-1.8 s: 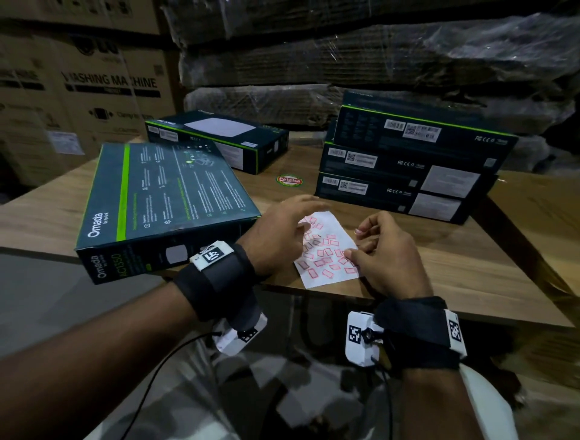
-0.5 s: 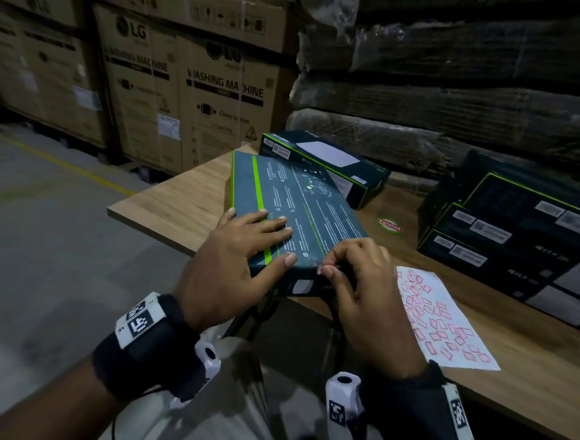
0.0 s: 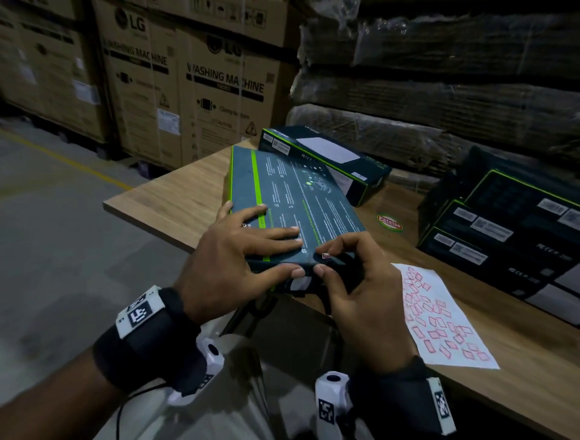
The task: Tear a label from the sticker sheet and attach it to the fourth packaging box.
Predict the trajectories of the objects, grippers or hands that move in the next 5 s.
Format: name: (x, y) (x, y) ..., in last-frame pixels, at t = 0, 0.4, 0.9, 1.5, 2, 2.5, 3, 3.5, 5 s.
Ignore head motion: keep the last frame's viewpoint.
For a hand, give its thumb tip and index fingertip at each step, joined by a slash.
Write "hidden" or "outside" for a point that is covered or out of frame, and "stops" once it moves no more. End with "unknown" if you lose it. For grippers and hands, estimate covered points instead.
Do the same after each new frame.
small red and white label: (324, 256) (355, 254) (385, 259) (361, 254) (310, 265) stops
left hand: (298, 267)/(301, 240) (279, 260)/(287, 239) (258, 261)/(267, 224) (240, 243)/(264, 225) stops
right hand: (322, 266)/(331, 256) (335, 266)/(364, 250) (371, 271)/(394, 259) (362, 261)/(367, 257) (316, 266)/(318, 266) (318, 265)/(319, 265) (315, 265)/(320, 261) (315, 268)/(320, 257) (314, 298)/(312, 258)

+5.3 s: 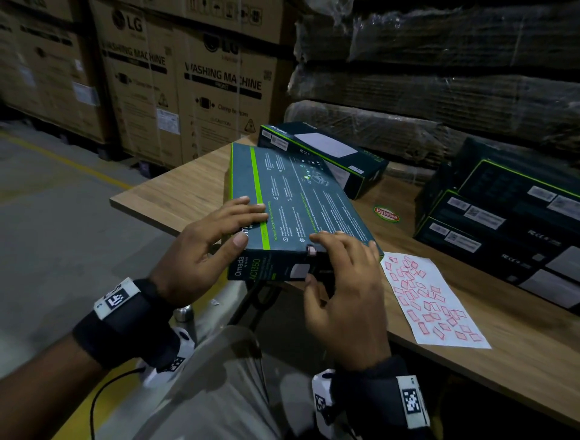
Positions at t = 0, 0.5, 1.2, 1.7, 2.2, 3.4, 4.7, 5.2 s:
teal and green Omada box: (294, 209) (293, 209) (292, 209) (298, 211) (308, 218) (312, 220) (312, 220) (299, 242)
white sheet of red stickers: (430, 301) (430, 301) (430, 301) (430, 301) (430, 301) (466, 319) (467, 310) (498, 326)
small red and white label: (311, 250) (311, 253) (311, 251) (311, 250) (325, 249) (329, 247) (320, 252) (250, 264)
left hand: (244, 233)/(264, 217) (245, 233)/(264, 216) (247, 233)/(264, 217) (246, 234)/(266, 218) (262, 236)/(280, 220) (267, 238)/(280, 221) (251, 234)/(272, 221) (191, 211)/(220, 203)
right hand: (310, 283)/(311, 241) (319, 283)/(312, 249) (325, 276)/(313, 243) (390, 238)/(393, 211) (453, 316)/(439, 305) (431, 325)/(426, 325) (447, 303)/(444, 294) (363, 285)/(388, 241)

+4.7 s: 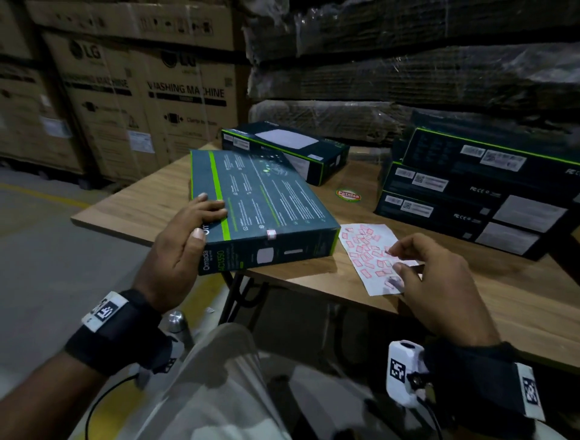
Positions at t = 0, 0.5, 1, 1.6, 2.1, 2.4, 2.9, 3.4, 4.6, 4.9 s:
teal and green Omada box: (258, 207) (248, 228) (238, 214) (219, 210) (200, 204) (198, 203) (191, 201) (197, 201) (214, 193) (215, 193)
white sheet of red stickers: (374, 257) (419, 274) stops
small red and white label: (271, 235) (204, 255) hidden hidden hidden hidden hidden hidden hidden hidden
small red and white label: hidden hidden hidden hidden hidden hidden hidden (298, 232) (237, 234) (237, 233)
left hand: (199, 227)/(222, 214) (143, 215)/(172, 205) (220, 253)/(216, 218) (99, 231)/(131, 200) (251, 249)/(266, 213) (291, 261)/(282, 230) (264, 258)/(240, 243) (178, 249)/(190, 239) (177, 235)/(198, 232) (178, 234)/(199, 232)
right hand: (394, 264)/(387, 255) (313, 258)/(326, 214) (268, 253)/(297, 209) (306, 246)/(329, 213) (299, 275)/(330, 226) (318, 278)/(347, 230) (340, 243)/(342, 225) (305, 236)/(298, 233) (243, 235)/(243, 232) (241, 234)/(242, 231)

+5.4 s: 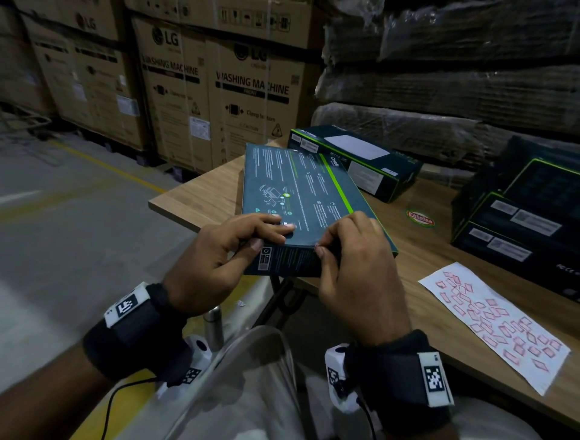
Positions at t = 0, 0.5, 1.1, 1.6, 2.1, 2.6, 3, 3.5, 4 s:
left hand: (256, 239)/(279, 241) (257, 240)/(278, 242) (258, 239)/(278, 241) (257, 240)/(277, 242) (257, 240)/(275, 242) (257, 241)/(276, 241) (257, 241)/(276, 242) (260, 241)/(277, 241) (313, 245)/(313, 234)
right hand: (320, 252)/(326, 247) (321, 250)/(328, 235) (318, 251)/(335, 231) (320, 244)/(335, 230) (321, 242)/(323, 226) (342, 233)/(338, 224) (341, 259)/(320, 247) (320, 245)/(318, 243) (329, 247)/(330, 244)

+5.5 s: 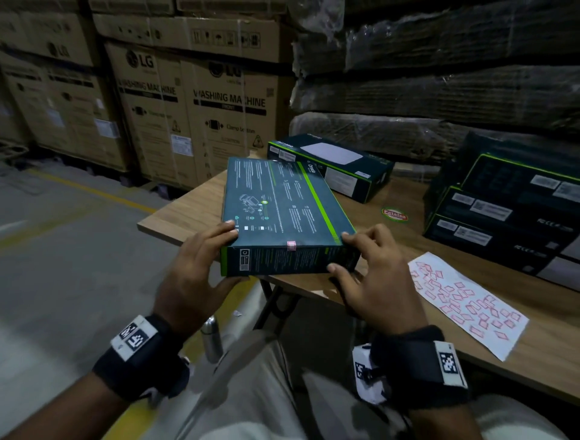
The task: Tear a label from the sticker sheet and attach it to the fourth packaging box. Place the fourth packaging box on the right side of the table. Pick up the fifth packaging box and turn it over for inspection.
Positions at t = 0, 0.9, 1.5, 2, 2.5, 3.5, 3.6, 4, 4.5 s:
teal and green Omada box: (283, 214) (435, 101) outside outside outside outside stops
teal and green Omada box: (331, 164) (331, 164) (331, 164) (331, 164) (331, 164) (337, 154) (335, 155) (332, 157) (361, 171)
left hand: (245, 276)/(232, 233) (347, 131)/outside (445, 127)/(386, 114) (476, 143)/(466, 106) (495, 149)/(511, 113) (376, 194)/(370, 151) (368, 200)/(365, 159) (363, 202)/(363, 172) (339, 213)/(340, 182)
right hand: (328, 269)/(342, 239) (458, 163)/(492, 168) outside outside outside (567, 170)/(569, 161) (533, 167)/(531, 161) (475, 171)/(472, 165) (429, 183)/(426, 179)

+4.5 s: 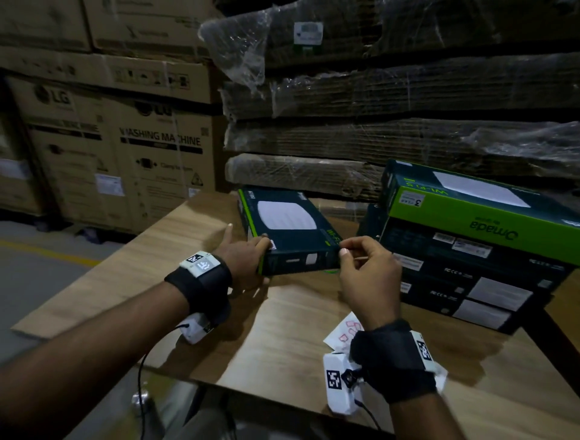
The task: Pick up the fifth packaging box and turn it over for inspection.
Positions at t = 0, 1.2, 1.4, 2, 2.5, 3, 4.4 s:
teal and green Omada box: (288, 227) (225, 283) (226, 294) (231, 313) (231, 313) (221, 318) (224, 326)
left hand: (268, 276)/(268, 240) (175, 397)/(181, 321) (176, 392)/(177, 337) (148, 390)/(161, 331) (140, 392)/(112, 304) (158, 384)/(138, 299) (114, 409)/(65, 343)
right hand: (345, 250)/(341, 247) (269, 371)/(267, 320) (272, 383)/(271, 329) (267, 412)/(290, 333) (301, 374)/(327, 307) (278, 380)/(312, 314) (264, 358)/(255, 315)

